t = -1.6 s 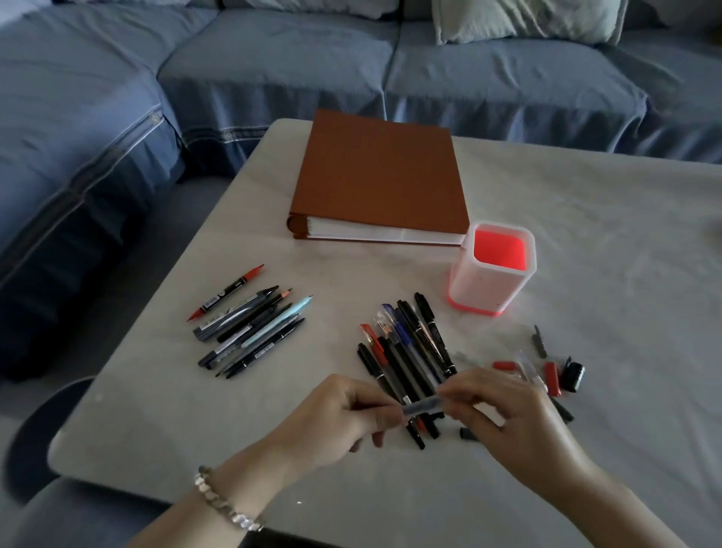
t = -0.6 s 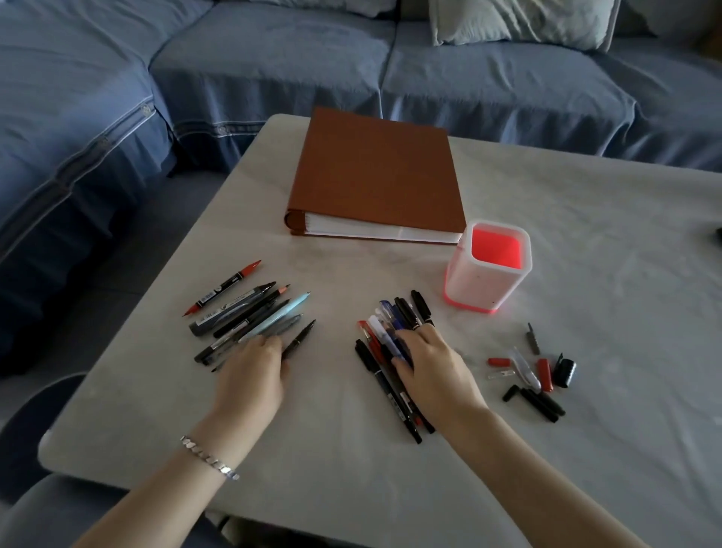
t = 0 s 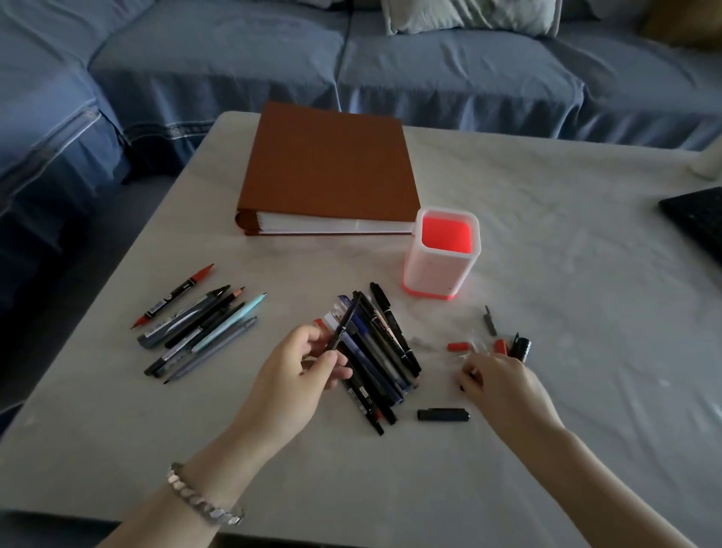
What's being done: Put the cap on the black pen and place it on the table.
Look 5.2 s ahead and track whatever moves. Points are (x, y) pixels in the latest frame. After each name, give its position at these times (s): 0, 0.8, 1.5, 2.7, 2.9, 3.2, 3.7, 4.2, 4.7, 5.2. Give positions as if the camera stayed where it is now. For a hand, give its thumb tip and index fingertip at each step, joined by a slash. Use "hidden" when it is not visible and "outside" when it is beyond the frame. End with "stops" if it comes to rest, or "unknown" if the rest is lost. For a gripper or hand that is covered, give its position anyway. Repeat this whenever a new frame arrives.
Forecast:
black twin-tip marker: (338, 333) (324, 329) (341, 344) (359, 355) (360, 368) (382, 374) (381, 383) (381, 384) (370, 385) (388, 371)
small black cap: (463, 386) (408, 348) (410, 364) hidden hidden hidden hidden hidden hidden hidden
long black marker cap: hidden hidden hidden (491, 381) (482, 359) (472, 354) (472, 345) (436, 362) (401, 361) (411, 330)
left hand: (328, 349)/(338, 339) (337, 327)/(330, 324) (365, 354)/(360, 343) (359, 360)/(367, 367) (363, 372)/(374, 354) (382, 384)/(405, 358) (384, 396)/(408, 376) (385, 396)/(406, 390) (368, 391)/(376, 403) (269, 353)/(268, 341)
right hand: (466, 367)/(471, 375) (412, 353)/(406, 348) (395, 371)/(392, 351) (483, 374)/(483, 370) (468, 369)/(467, 360) (452, 366)/(454, 355) (472, 350)/(474, 318) (437, 357)/(440, 346) (410, 349)/(405, 346) (401, 338)/(391, 330)

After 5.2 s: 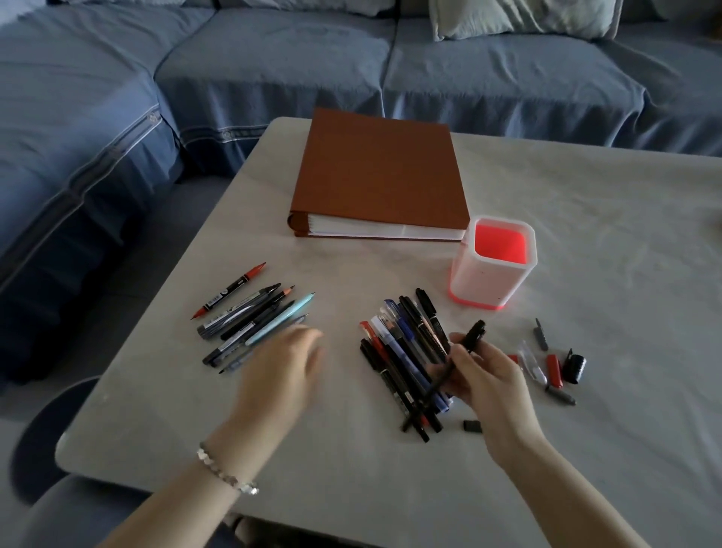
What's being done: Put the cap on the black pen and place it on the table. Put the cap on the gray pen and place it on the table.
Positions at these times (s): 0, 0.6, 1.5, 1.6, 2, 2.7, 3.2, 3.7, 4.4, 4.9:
black twin-tip marker: (441, 379) (432, 338) stops
long black marker cap: (470, 339) (413, 312) stops
matte gray twin-tip pen: (259, 346) (292, 360) (419, 352) (425, 353) (430, 359) (440, 386) (414, 339) (395, 338) (396, 343) (419, 367)
gray cap with clip: (540, 336) (540, 336) (511, 329) (500, 333) (488, 352) (490, 381) (389, 283) (339, 315) (335, 324) (357, 344)
dark gray cap: (561, 395) (561, 395) hidden hidden hidden hidden (564, 399) (500, 370) (488, 369) (486, 390)
left hand: (319, 351)/(318, 340) (289, 374)/(292, 367) (412, 358)/(417, 340) (416, 364)/(423, 342) (421, 367)/(430, 350) (429, 385)/(442, 385) (410, 320)/(419, 324) (382, 325)/(370, 315) (382, 332)/(372, 326) (410, 362)/(402, 356)
right hand: (452, 347)/(442, 337) (437, 333)/(426, 300) (504, 338)/(502, 332) (498, 342)/(494, 331) (485, 360)/(483, 347) (475, 385)/(467, 373) (549, 394)/(544, 390) (476, 373)/(465, 363) (468, 371)/(460, 357) (465, 395)/(447, 382)

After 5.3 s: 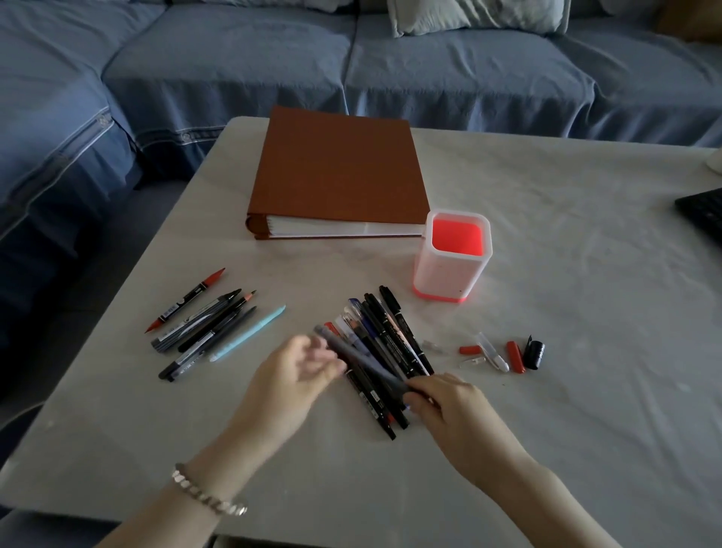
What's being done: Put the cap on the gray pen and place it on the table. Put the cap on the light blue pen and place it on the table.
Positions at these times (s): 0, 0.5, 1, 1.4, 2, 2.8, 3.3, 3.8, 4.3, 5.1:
matte gray twin-tip pen: (375, 368) (375, 354) (370, 350) (370, 350) (370, 350) (370, 350) hidden hidden hidden hidden
gray cap with clip: (326, 336) (340, 316) (339, 313) (339, 313) (339, 313) (339, 313) hidden hidden hidden hidden
light blue pen: (248, 333) (260, 346) (340, 353) (362, 362) (374, 369) (370, 391) (360, 353) (348, 373) (361, 405) (361, 405)
long clear cap: (493, 353) (493, 353) (495, 347) (470, 342) (442, 345) (406, 371) (332, 319) (323, 346) (330, 365) (330, 365)
slim dark gray pen: (222, 333) (222, 333) (222, 333) (222, 333) (222, 333) (222, 333) (222, 333) (216, 338) (293, 342) (358, 363)
small clear cap: (473, 362) (473, 362) (473, 362) (473, 362) (473, 362) (473, 362) (473, 362) (473, 362) (473, 362) (462, 373)
left hand: (335, 360)/(326, 348) (257, 353)/(259, 336) (342, 351)/(349, 362) (365, 362)/(375, 362) (377, 377)/(392, 374) (370, 397)/(382, 403) (249, 352)/(250, 332) (217, 361)/(216, 349) (290, 349)/(293, 341) (348, 372)/(355, 370)
right hand: (406, 384)/(400, 394) (390, 363)/(396, 353) (486, 335)/(485, 337) (455, 347)/(448, 332) (448, 341)/(443, 338) (398, 374)/(394, 367) (343, 339)/(340, 326) (335, 387)/(340, 386) (373, 386)/(361, 380) (454, 371)/(459, 367)

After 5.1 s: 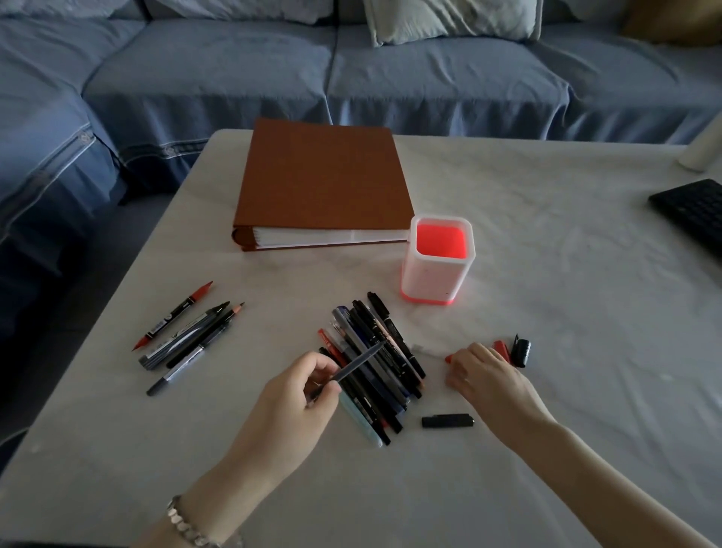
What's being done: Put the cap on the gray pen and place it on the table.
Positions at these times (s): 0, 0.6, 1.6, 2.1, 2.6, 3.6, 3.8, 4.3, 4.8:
slim dark gray pen: (347, 371) (355, 375) (360, 388) (349, 358) (321, 369) hidden hidden hidden hidden
small clear cap: (453, 374) (442, 343) (417, 371) (396, 321) (311, 336) (316, 340) stops
clear gel pen with gray grip: (187, 362) (187, 362) (187, 362) (187, 362) (197, 366) (342, 379) (352, 380) (372, 386) (379, 385)
black gel pen cap: (448, 421) (448, 421) (448, 421) (448, 421) (448, 421) (451, 398) (455, 353) (440, 354) (427, 368)
left hand: (339, 380)/(346, 377) (347, 387)/(358, 387) (351, 396)/(360, 405) (306, 368)/(310, 382) (192, 378)/(196, 363) (350, 379)/(359, 383) (358, 382)/(368, 384) (373, 394)/(386, 392) (390, 388)/(408, 373)
right hand: (445, 373)/(450, 369) (450, 330)/(440, 340) (403, 377)/(382, 373) (364, 344)/(348, 358) (328, 364)/(334, 358) (448, 397)/(445, 399) (466, 348)/(453, 351) (452, 330)/(441, 346) (418, 350)/(415, 368)

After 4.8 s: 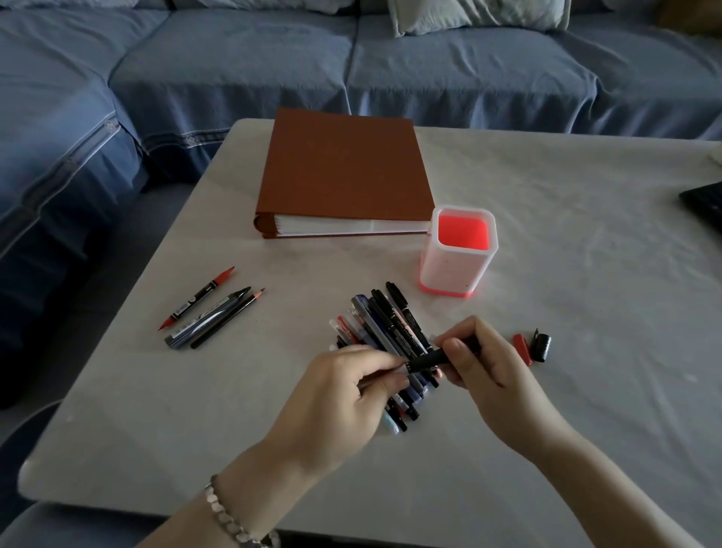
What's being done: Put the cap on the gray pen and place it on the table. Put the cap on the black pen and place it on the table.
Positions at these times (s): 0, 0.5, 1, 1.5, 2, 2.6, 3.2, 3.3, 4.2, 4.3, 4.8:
clear gel pen with gray grip: (400, 369) (373, 364) (355, 372) (364, 376) stops
black gel pen cap: (451, 353) (407, 326) (324, 342) (333, 337) stops
black pencil: (228, 319) (228, 319) (225, 316) (257, 332) (331, 343) (367, 351) (393, 370) (395, 361) (410, 348) hidden hidden
clear pencil cap: (442, 343) (442, 343) (442, 343) (444, 342) (445, 342) (434, 324) (437, 350) (442, 337) hidden hidden hidden
thick gray marker: (208, 318) (208, 318) (208, 318) (208, 318) (208, 318) (208, 318) (208, 318) (208, 318) (248, 330) (278, 335) (363, 351)
left hand: (411, 373)/(430, 359) (377, 366)/(401, 365) (215, 352)/(222, 330) (251, 339)/(249, 334) (326, 349)/(331, 356) (361, 359)/(369, 359) (387, 371)/(397, 386) (390, 366)/(404, 381) (247, 335)/(245, 330) (285, 333)/(284, 322) (370, 351)/(376, 329)
right hand: (440, 337)/(436, 354) (384, 341)/(374, 341) (334, 352)/(328, 314) (378, 361)/(374, 340) (432, 338)/(436, 332) (434, 323)/(424, 320) (416, 362)/(410, 357) (400, 365)/(386, 363) (392, 350)/(391, 332) (452, 341)/(447, 327) (529, 337)/(540, 325)

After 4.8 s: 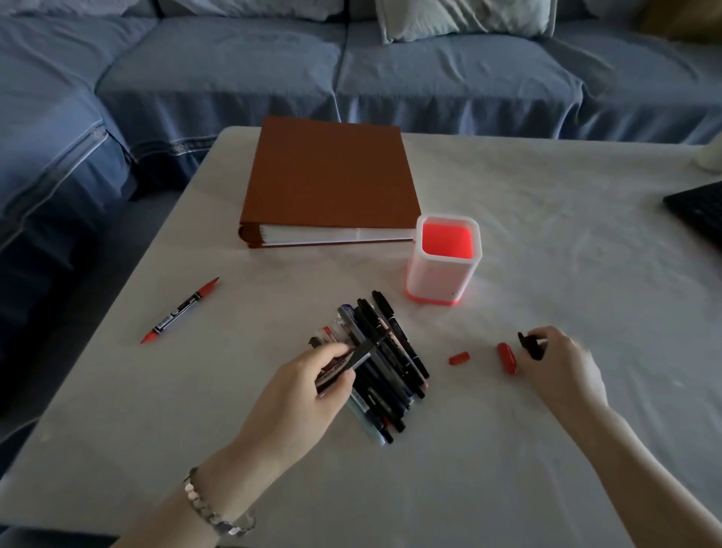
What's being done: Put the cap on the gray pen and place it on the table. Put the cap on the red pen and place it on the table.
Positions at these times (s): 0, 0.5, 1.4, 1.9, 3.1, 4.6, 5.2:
thick gray marker: (346, 364) (355, 385) (360, 389) (365, 370) (415, 330) stops
wide black cap with clip: (532, 346) (444, 349) (413, 370) (406, 338) (398, 302) stops
red twin-tip marker: (179, 311) (179, 311) (179, 311) (179, 311) (295, 330) (321, 340) (343, 359)
small red cap: (459, 358) (459, 358) (459, 358) (459, 358) (459, 358) (402, 347) (408, 378)
left hand: (353, 364)/(359, 342) (358, 394)/(378, 374) (385, 400)/(378, 392) (346, 360)/(353, 379) (286, 331)/(296, 319) (320, 330)/(330, 327) (351, 356)/(351, 349)
right hand: (516, 346)/(526, 333) (444, 334)/(429, 341) (418, 364)/(398, 365) (375, 364)/(363, 360) (471, 351)/(463, 338) (411, 361)/(410, 347) (398, 378)/(386, 373)

